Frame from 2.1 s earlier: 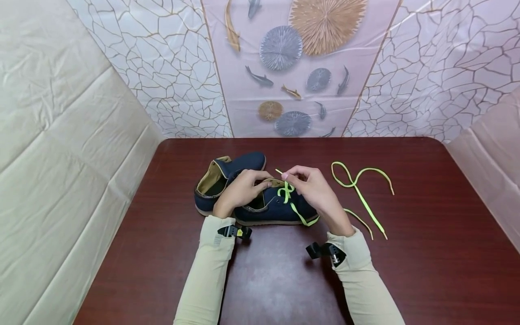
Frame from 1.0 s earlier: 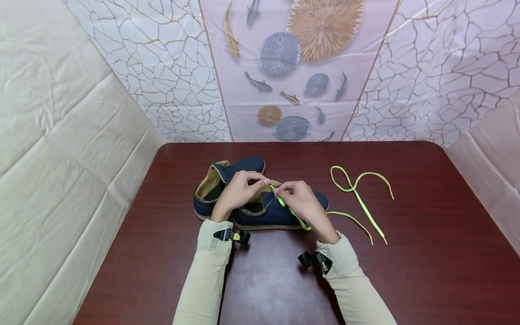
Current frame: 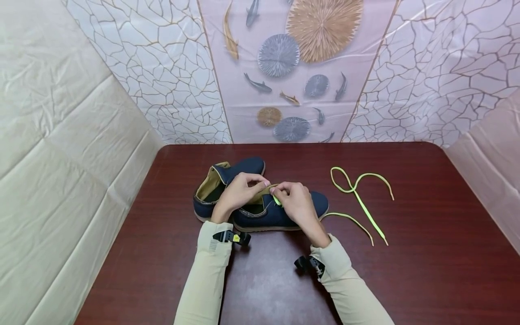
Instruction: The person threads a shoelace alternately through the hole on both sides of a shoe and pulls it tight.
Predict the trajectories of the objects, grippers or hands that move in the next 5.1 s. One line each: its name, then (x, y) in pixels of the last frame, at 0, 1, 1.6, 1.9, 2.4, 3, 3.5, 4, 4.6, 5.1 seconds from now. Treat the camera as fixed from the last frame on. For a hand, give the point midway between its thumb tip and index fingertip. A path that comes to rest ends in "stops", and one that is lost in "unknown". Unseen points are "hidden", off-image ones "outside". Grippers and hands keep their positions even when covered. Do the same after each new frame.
neon green shoelace: (278, 201) (284, 202) (284, 203) (284, 204) (285, 203) (291, 209) stops
left hand: (275, 184) (274, 179) (264, 166) (255, 159) (245, 155) (252, 158) (278, 203) (277, 210) stops
right hand: (277, 191) (279, 186) (280, 186) (280, 187) (282, 188) (293, 185) (313, 205) (331, 202) (369, 233) (348, 233)

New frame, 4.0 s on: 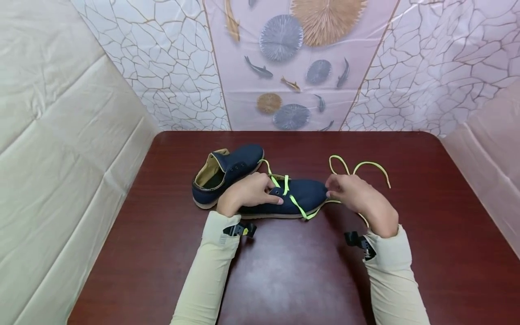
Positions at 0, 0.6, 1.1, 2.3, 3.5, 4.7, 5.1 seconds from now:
left hand: (277, 198) (276, 198) (277, 198) (279, 178) (281, 180) stops
right hand: (331, 191) (367, 221) (346, 221) (305, 161) (290, 165) (287, 175) (287, 178)

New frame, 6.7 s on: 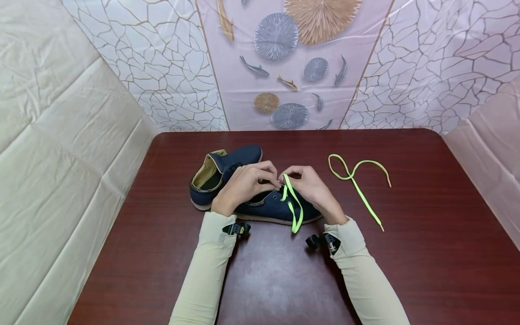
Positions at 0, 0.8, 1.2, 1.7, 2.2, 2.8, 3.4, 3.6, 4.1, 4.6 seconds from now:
neon green shoelace: (292, 199) (287, 192) (285, 191) stops
left hand: (284, 189) (281, 175) (280, 171) (272, 165) (274, 167) (273, 162) (275, 154) stops
right hand: (284, 178) (287, 174) (287, 172) (288, 175) (287, 178) (288, 177) (286, 174) (288, 174) (303, 168) (294, 180)

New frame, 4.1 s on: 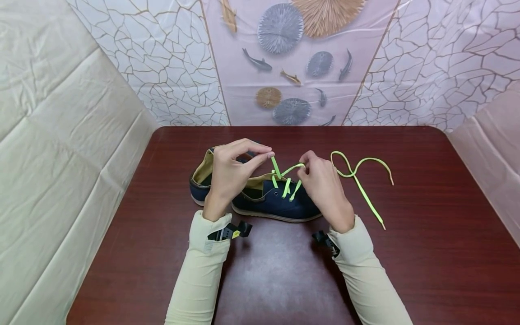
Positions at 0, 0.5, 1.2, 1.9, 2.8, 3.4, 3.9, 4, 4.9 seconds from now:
neon green shoelace: (287, 183) (287, 185) (285, 184) (284, 183) (284, 184) (273, 186) (287, 180) (288, 180) (283, 179)
left hand: (277, 152) (277, 152) (274, 148) (262, 142) (262, 144) (278, 152) (286, 176) (287, 179) (277, 202)
right hand: (306, 166) (297, 178) (290, 172) (290, 173) (290, 172) (277, 176) (287, 152) (287, 153) (285, 167)

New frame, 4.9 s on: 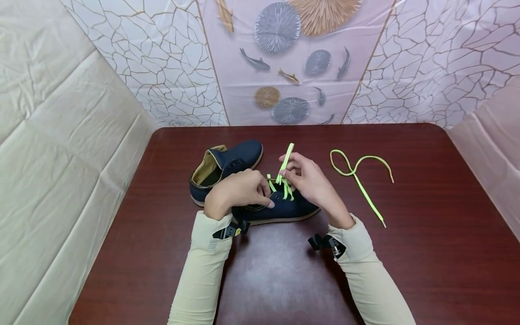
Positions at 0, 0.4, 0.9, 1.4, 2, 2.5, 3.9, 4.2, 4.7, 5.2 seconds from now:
neon green shoelace: (282, 179) (283, 180) (277, 175) (278, 178) (276, 179) (280, 181) (275, 186) stops
left hand: (276, 202) (275, 203) (277, 198) (277, 198) (276, 199) (280, 199) (273, 191) (273, 188) (273, 182) (267, 175)
right hand: (284, 167) (284, 172) (279, 178) (281, 184) (281, 187) (283, 187) (280, 183) (281, 181) (284, 176) (286, 173)

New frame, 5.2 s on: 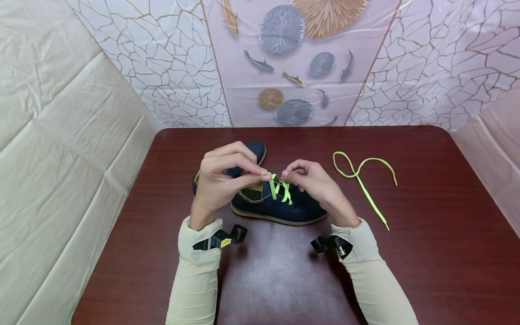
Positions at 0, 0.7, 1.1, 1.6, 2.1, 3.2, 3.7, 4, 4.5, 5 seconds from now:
navy blue shoe: (279, 204) (279, 204) (281, 204) (280, 204) (279, 204) (279, 207) (281, 221) (281, 231) (281, 239) (284, 239)
neon green shoelace: (279, 188) (277, 192) (277, 196) (277, 199) (277, 199) (277, 202) (280, 215) (280, 224) (281, 232) (282, 233)
left hand: (271, 176) (275, 189) (264, 205) (262, 202) (258, 181) (266, 192) (264, 206) (263, 218) (263, 224) (251, 167)
right hand: (289, 175) (288, 181) (291, 185) (292, 198) (293, 199) (291, 203) (291, 218) (293, 223) (294, 231) (324, 211)

